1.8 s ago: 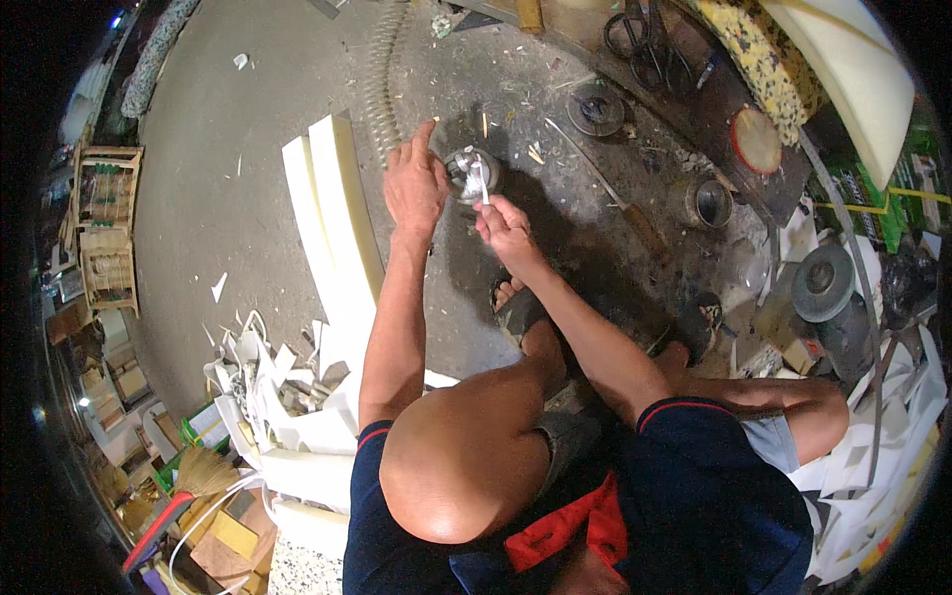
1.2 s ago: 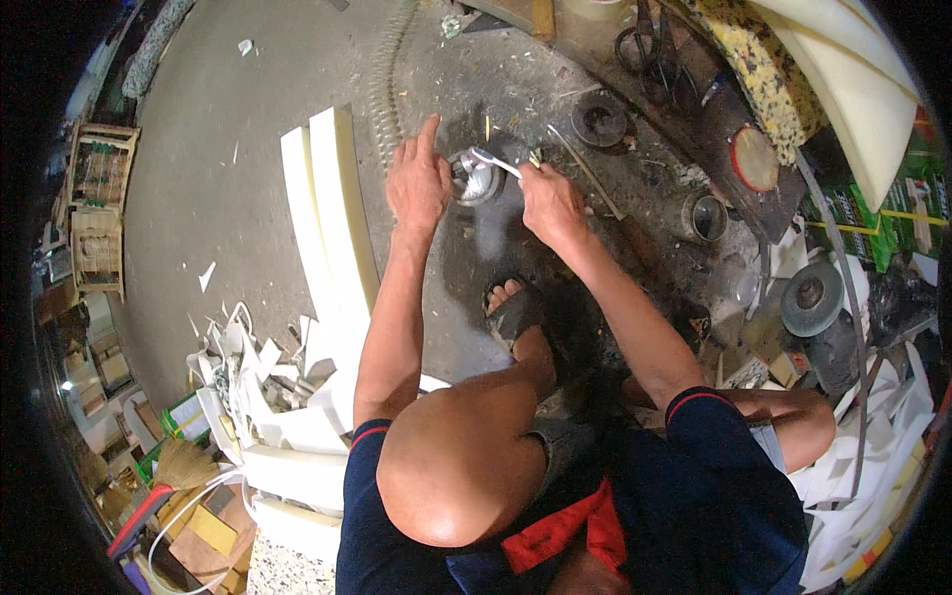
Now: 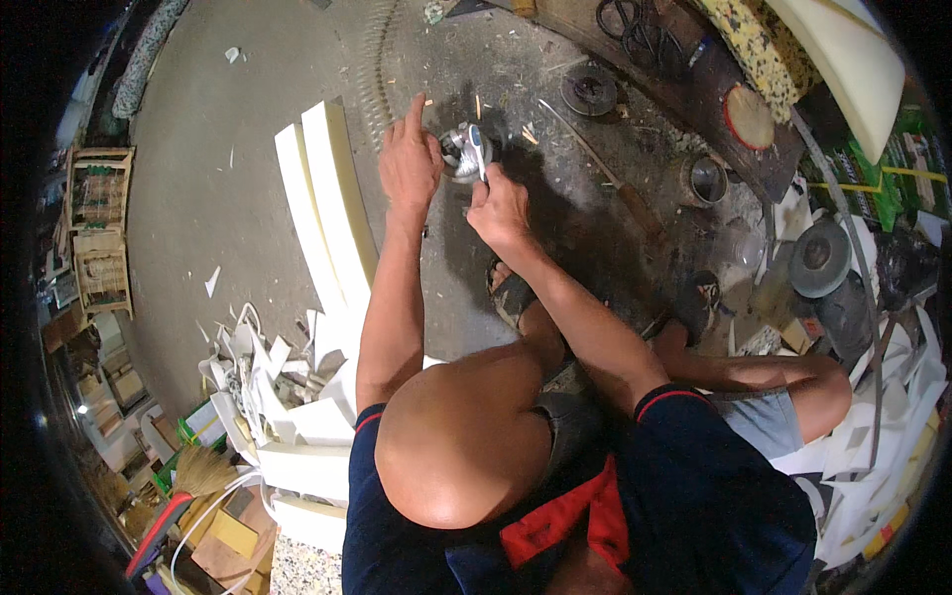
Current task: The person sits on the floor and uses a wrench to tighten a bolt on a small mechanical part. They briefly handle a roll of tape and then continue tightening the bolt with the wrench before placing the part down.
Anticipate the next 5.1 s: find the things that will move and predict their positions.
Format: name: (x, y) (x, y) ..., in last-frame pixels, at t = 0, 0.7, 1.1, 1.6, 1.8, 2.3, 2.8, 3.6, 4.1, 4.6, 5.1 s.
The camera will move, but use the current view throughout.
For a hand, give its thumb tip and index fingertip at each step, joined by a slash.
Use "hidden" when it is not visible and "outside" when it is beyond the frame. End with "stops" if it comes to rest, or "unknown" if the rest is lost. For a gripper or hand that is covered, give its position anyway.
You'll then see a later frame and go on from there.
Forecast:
white toothbrush: (482, 171) (465, 183) (479, 183) (488, 167) (485, 164) (485, 156) (487, 163) (492, 141) (508, 147) (474, 120) (482, 126)
left hand: (427, 137)/(420, 99) (427, 137)/(420, 97) (426, 137)/(418, 97) (427, 139)/(419, 97) (427, 139)/(420, 99) (428, 139)/(422, 99) (427, 139)/(421, 99) (426, 139)/(420, 99) (427, 136)/(421, 98) (463, 148)/(442, 135) (468, 153)/(441, 151)
right hand: (479, 186)/(486, 187) (461, 177)/(465, 183) (473, 167)/(457, 169) (482, 170)/(472, 172) (483, 171)/(473, 177) (488, 166)/(483, 171) (482, 162)/(485, 170) (506, 150)/(502, 136) (510, 153)/(510, 152) (464, 125)/(479, 145) (466, 121)/(475, 144)

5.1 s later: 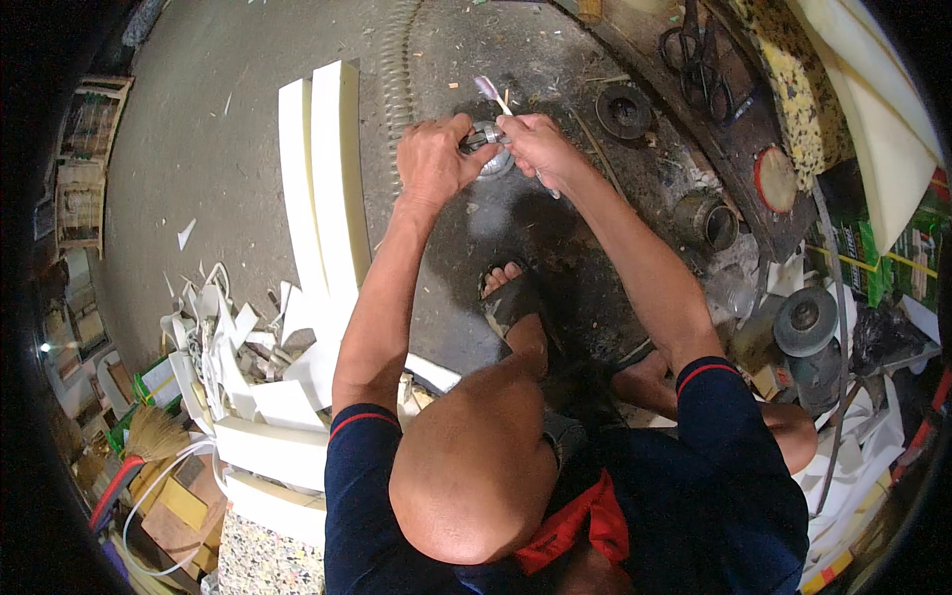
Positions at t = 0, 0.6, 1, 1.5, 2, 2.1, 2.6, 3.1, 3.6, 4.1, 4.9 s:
white toothbrush: (513, 125) (522, 128) (523, 136) (507, 130) (508, 136) (514, 143) (497, 174) (490, 166) (500, 171) (501, 175) (517, 163)
left hand: (494, 152)/(465, 143) (489, 153)/(465, 131) (485, 155)/(478, 127) (481, 150)/(481, 129) (480, 149)/(477, 129) (481, 148)/(479, 125) (462, 124)/(463, 99) (459, 123)/(465, 88) (460, 124)/(465, 84) stops
right hand: (498, 116)/(501, 142) (503, 143)/(498, 133) (501, 146)/(497, 134) (478, 143)/(486, 151) (481, 140)/(484, 151) (500, 140)/(495, 155) (501, 157)/(484, 184) (493, 154)/(481, 188) (500, 153)/(490, 189) (496, 159)/(486, 190) (515, 163)/(520, 178)

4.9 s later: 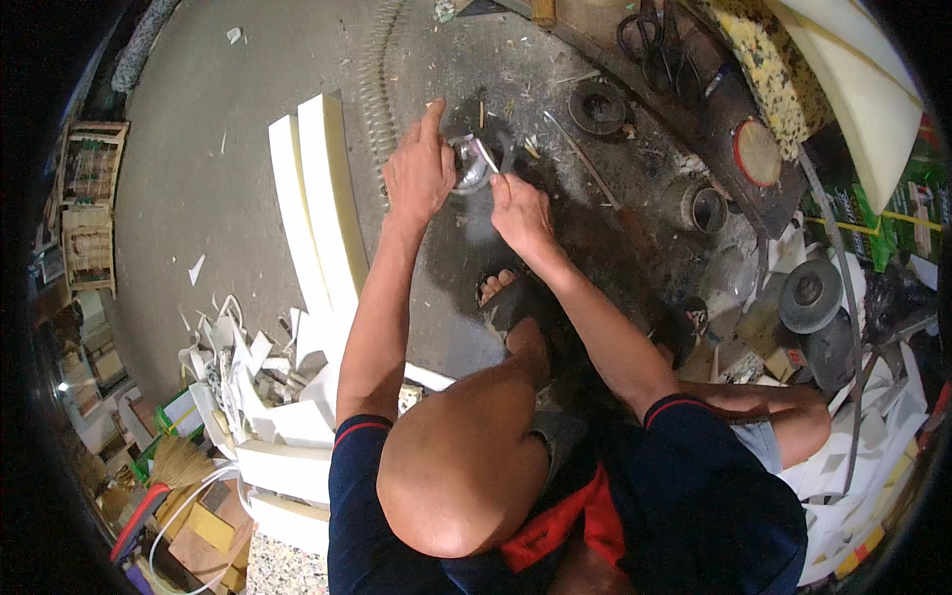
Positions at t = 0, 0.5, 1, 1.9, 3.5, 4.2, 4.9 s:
white toothbrush: (495, 173) (505, 144) (494, 163) (478, 186) (489, 194) (491, 153) (500, 156)
right hand: (493, 173)/(501, 187) (503, 156)/(520, 160) (495, 170)/(497, 172) (476, 177)/(461, 197) (476, 178)/(467, 200) (502, 173)/(480, 141) (513, 172)/(484, 143)

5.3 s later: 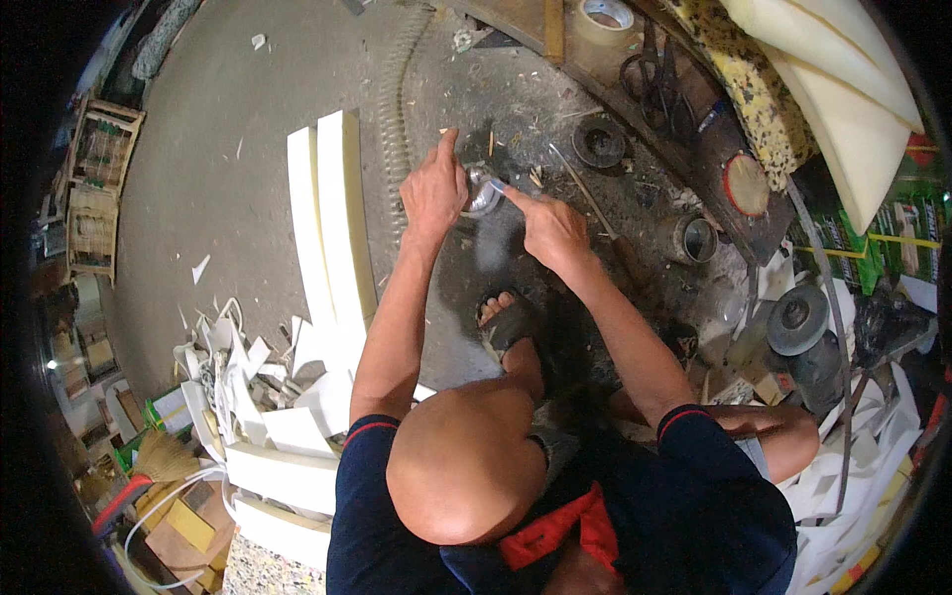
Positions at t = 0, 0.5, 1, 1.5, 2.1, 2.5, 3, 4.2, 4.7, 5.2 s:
white toothbrush: (524, 205) (492, 214) (492, 235) (466, 241) (487, 245) (498, 186) (503, 211) (493, 207) (490, 233) (492, 235)
right hand: (527, 209)/(508, 183) (491, 207)/(484, 179) (487, 203)/(484, 177) (470, 205)/(469, 187) (489, 231)/(485, 199) (501, 202)/(492, 169) (513, 212)/(491, 176) (494, 206)/(489, 175) (483, 215)/(479, 188) (485, 211)/(491, 186)

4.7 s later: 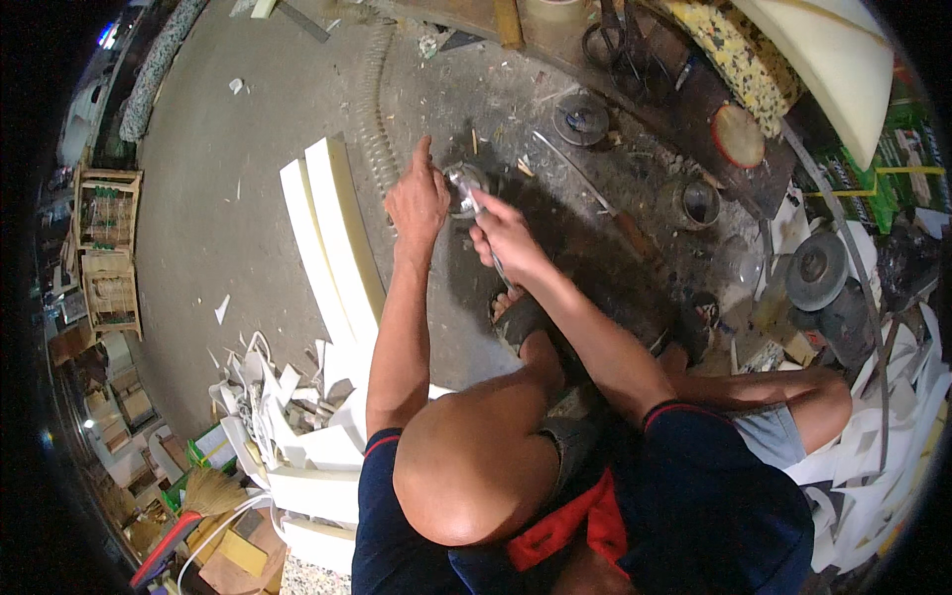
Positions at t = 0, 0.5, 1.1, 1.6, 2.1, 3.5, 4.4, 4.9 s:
white toothbrush: (485, 231) (488, 232) (491, 233) (489, 222) (506, 250) (552, 279) (560, 274) (555, 271)
left hand: (431, 168)/(424, 139) (440, 174)/(430, 142) (448, 163)/(434, 138) (446, 166)/(433, 143) (445, 165)/(434, 145) (449, 161)/(432, 142) stops
right hand: (475, 214)/(467, 188) (476, 210)/(479, 184) (482, 207)/(481, 185) (478, 197)/(474, 174) (495, 243)/(487, 216) (549, 277)/(536, 269) (555, 273)/(546, 270) (554, 273)/(542, 258)

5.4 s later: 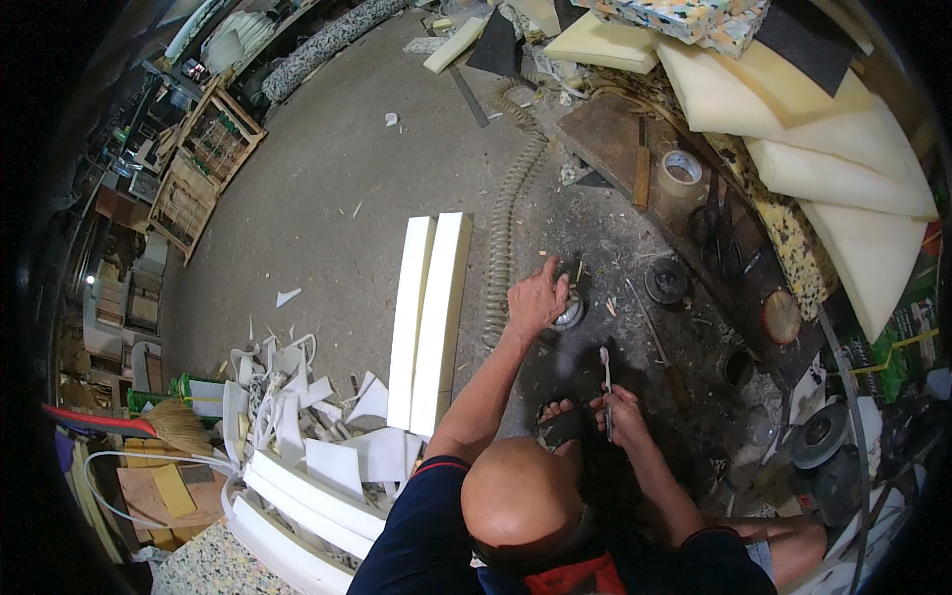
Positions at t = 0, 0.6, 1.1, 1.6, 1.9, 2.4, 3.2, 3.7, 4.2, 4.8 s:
white toothbrush: (607, 393) (605, 388) (604, 385) (603, 385) (605, 382) (603, 329) (587, 318) (569, 331) stops
right hand: (605, 392)/(601, 386) (602, 390)/(597, 384) (601, 385)/(596, 380) (603, 383)/(595, 380) (605, 378)/(596, 377) (609, 344)/(604, 330) (592, 321)/(585, 304) (571, 322)/(566, 311) stops

